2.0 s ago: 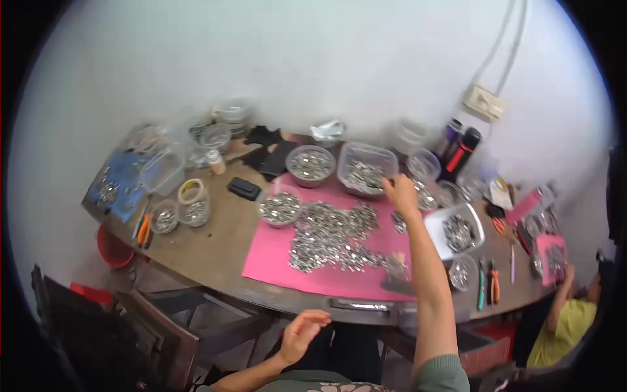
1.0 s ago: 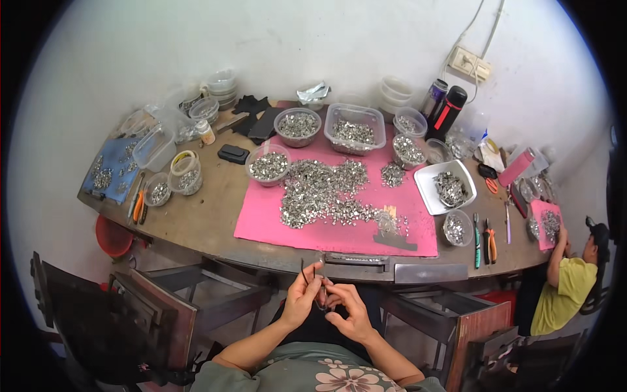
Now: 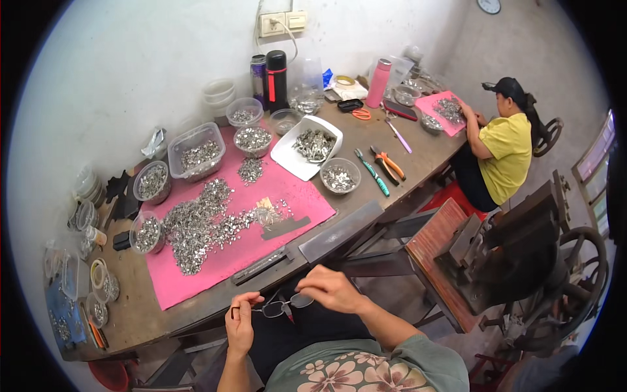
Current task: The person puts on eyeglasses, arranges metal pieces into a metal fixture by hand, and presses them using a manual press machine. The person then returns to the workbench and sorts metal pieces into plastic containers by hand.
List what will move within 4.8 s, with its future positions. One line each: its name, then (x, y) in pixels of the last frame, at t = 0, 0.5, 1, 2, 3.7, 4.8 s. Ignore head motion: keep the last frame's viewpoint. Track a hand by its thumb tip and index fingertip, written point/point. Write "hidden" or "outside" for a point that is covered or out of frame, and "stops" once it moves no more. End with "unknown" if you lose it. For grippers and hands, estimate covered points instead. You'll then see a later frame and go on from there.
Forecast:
wire-frame eyeglasses: (287, 305) (268, 304) (247, 353) hidden hidden hidden
left hand: (244, 299)/(257, 295) (234, 316)/(232, 312) outside/(196, 391) unknown
right hand: (303, 292)/(299, 285) (311, 268)/(311, 265) (324, 343)/(355, 345) (417, 387)/(437, 377) (332, 292)/(330, 293) (344, 298)/(344, 298)

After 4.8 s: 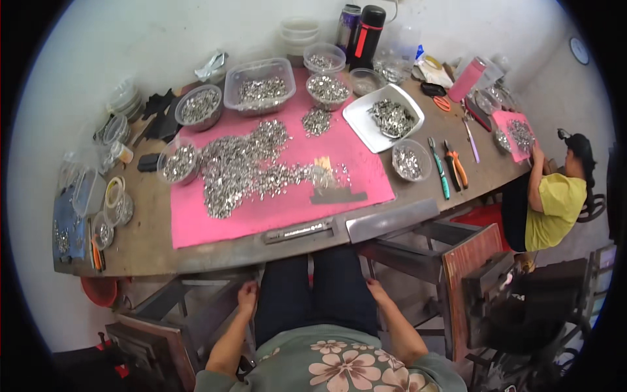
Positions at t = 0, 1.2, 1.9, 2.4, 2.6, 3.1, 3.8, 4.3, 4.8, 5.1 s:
left hand: (255, 281)/(256, 280) (293, 240)/(290, 221) (249, 351)/(245, 363) outside outside outside outside outside outside (277, 266)/(343, 273)
right hand: (359, 281)/(358, 280) (319, 226)/(322, 218) outside/(498, 371) unknown

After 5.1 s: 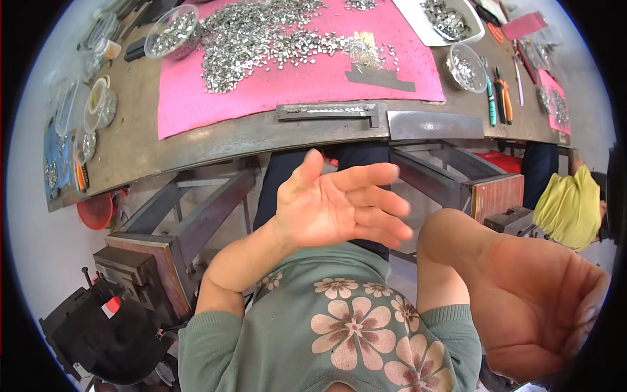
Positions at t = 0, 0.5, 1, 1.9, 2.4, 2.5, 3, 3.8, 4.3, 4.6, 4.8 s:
left hand: (295, 150)/(394, 168) (281, 169)/(353, 188) (373, 331)/(372, 343) outside outside outside (359, 361)/(409, 337) outside (327, 314)/(345, 344) (161, 349)/(132, 344) unknown

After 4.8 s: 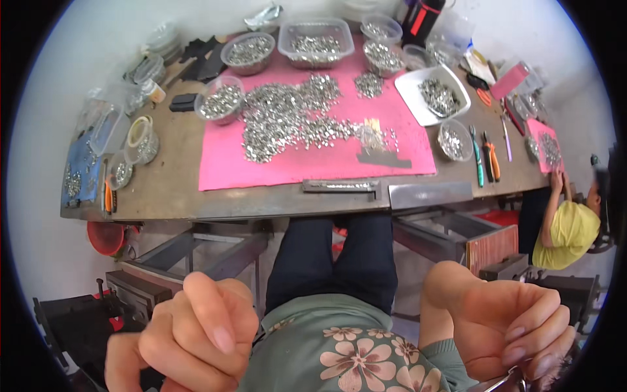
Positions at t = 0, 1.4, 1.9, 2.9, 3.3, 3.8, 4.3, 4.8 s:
handful of small silver metal pieces: hidden hidden hidden hidden hidden hidden (378, 53) (395, 63)
left hand: outside outside (275, 171)/(283, 181) (330, 202)/(321, 185) stops
right hand: outside outside/(521, 386) (434, 180)/(432, 177) (378, 55)/(383, 50) (377, 55)/(380, 54) (368, 54)/(375, 52) (374, 44)/(378, 51) (390, 57)/(388, 69)

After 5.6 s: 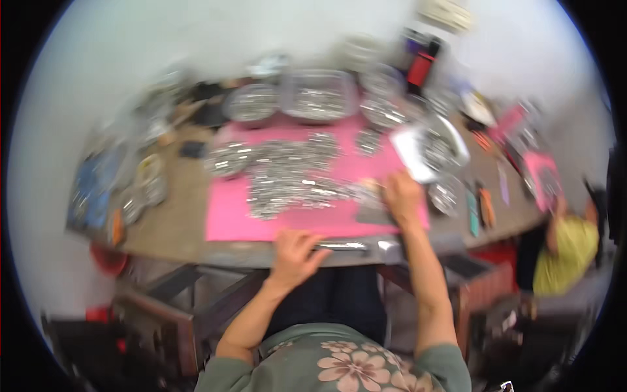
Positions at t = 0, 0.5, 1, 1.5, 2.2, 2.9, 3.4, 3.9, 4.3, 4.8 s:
handful of small silver metal pieces: (397, 186) (421, 191) (398, 193) (403, 195) stops
left hand: (330, 252)/(322, 236) (343, 251)/(337, 235) (329, 251)/(325, 237) (328, 252)/(322, 236) (330, 254)/(325, 238) (334, 249)/(332, 228) (337, 248)/(335, 234) (335, 240)/(335, 229) (354, 211)/(356, 207) (358, 211)/(361, 209)
right hand: (388, 180)/(394, 183) (411, 177)/(413, 183) (397, 175)/(404, 188) (405, 159)/(404, 157) (406, 153)/(405, 150) (409, 221)/(409, 213) (411, 220)/(410, 214) (409, 218)/(409, 213) (388, 215)/(388, 211) (390, 216)/(391, 213)

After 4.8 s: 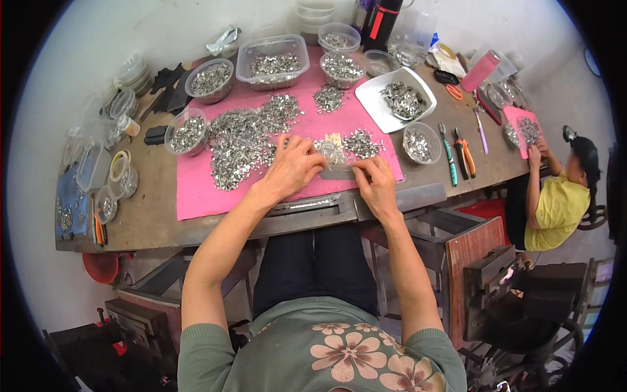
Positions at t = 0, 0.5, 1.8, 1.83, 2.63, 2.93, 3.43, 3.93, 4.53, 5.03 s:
left hand: (319, 170)/(321, 167) (325, 170)/(326, 167) (319, 167)/(317, 163) (319, 167)/(317, 163) (308, 170)/(314, 164) (302, 176)/(306, 171) (314, 180)/(321, 174) (315, 200)/(319, 180) (318, 202)/(320, 182) (320, 205)/(331, 188)
right hand: (354, 170)/(354, 167) (354, 175)/(353, 170) (355, 174)/(355, 170) (355, 174)/(354, 170) (334, 171)/(332, 167) (337, 192)/(338, 189) (333, 200)/(334, 198) (331, 199)/(333, 197) (335, 200)/(334, 190) (355, 180)/(353, 174)

